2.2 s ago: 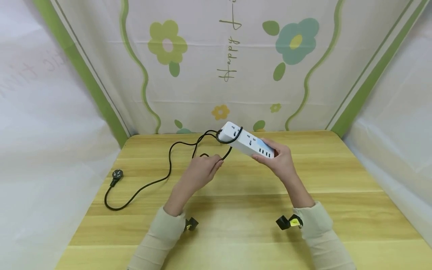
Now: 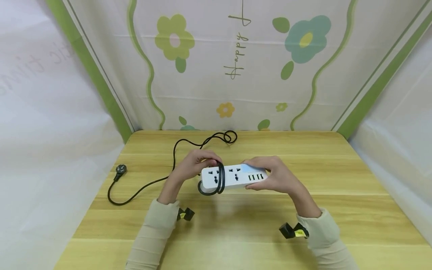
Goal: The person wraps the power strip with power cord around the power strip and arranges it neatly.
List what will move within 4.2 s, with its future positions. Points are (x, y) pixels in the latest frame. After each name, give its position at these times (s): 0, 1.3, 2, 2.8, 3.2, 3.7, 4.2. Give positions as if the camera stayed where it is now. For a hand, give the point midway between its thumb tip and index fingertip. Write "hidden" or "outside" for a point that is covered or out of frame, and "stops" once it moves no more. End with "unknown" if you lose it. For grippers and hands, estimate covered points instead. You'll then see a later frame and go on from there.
white power strip with black cord: (234, 176) (245, 145) (232, 166) (225, 180) (229, 173) (242, 150) (256, 136)
left hand: (219, 165) (220, 167) (217, 170) (214, 168) (216, 164) (220, 163) (228, 164)
right hand: (245, 178) (256, 150) (241, 169) (235, 182) (241, 175) (254, 155) (265, 142)

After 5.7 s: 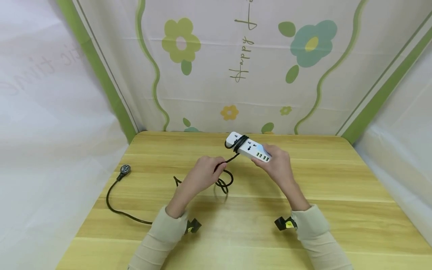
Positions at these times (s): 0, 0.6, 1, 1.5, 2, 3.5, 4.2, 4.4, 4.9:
white power strip with black cord: (248, 147) (237, 170) (234, 193) (238, 192) (248, 167) (262, 139) (249, 147) (246, 151) (238, 162)
left hand: (225, 169) (221, 167) (225, 177) (227, 175) (219, 171) (218, 175) (220, 171) (219, 171) (215, 167)
right hand: (257, 153) (248, 173) (244, 192) (250, 190) (264, 167) (271, 142) (257, 151) (254, 155) (247, 165)

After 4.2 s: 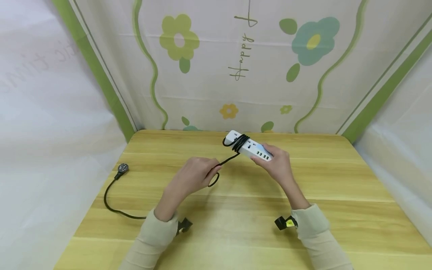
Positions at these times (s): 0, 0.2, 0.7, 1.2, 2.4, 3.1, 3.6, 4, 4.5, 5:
white power strip with black cord: (248, 147) (245, 151) (237, 162) (229, 183) (234, 176) (244, 152) (249, 144) (257, 143) (249, 149) (238, 163)
left hand: (218, 172) (218, 172) (213, 168) (210, 166) (224, 172) (230, 167) (231, 176) (226, 176) (224, 173) (219, 167)
right hand: (256, 151) (254, 155) (246, 166) (239, 183) (245, 176) (255, 155) (259, 149) (264, 147) (257, 152) (247, 165)

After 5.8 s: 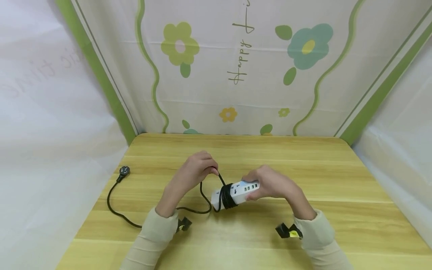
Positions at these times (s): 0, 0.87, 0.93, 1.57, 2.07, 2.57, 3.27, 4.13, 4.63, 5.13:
white power strip with black cord: (234, 194) (234, 179) (234, 175) (235, 154) (241, 145) (244, 144) (243, 147) (224, 189) (225, 185) (231, 164)
left hand: (218, 173) (229, 174) (226, 174) (227, 169) (230, 172) (223, 176) (211, 173) (207, 164) (218, 170) (220, 171)
right hand: (244, 195) (246, 179) (246, 176) (244, 156) (250, 150) (253, 147) (252, 151) (232, 188) (235, 183) (242, 165)

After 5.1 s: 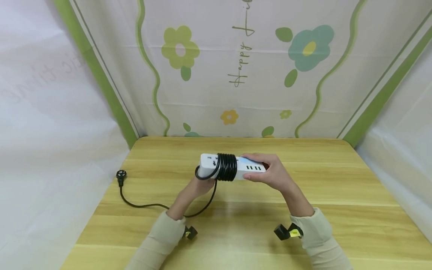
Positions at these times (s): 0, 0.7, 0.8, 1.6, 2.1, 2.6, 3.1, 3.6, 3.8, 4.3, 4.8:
white power strip with black cord: (232, 167) (239, 150) (236, 151) (231, 158) (232, 156) (240, 150) (226, 168) (216, 187) (214, 191) (212, 195) (229, 162)
left hand: (221, 175) (234, 172) (231, 171) (227, 174) (227, 174) (228, 181) (216, 170) (213, 174) (213, 176) (217, 175) (224, 176)
right hand: (243, 168) (248, 154) (245, 156) (239, 165) (241, 164) (250, 157) (235, 172) (225, 188) (223, 190) (222, 193) (239, 167)

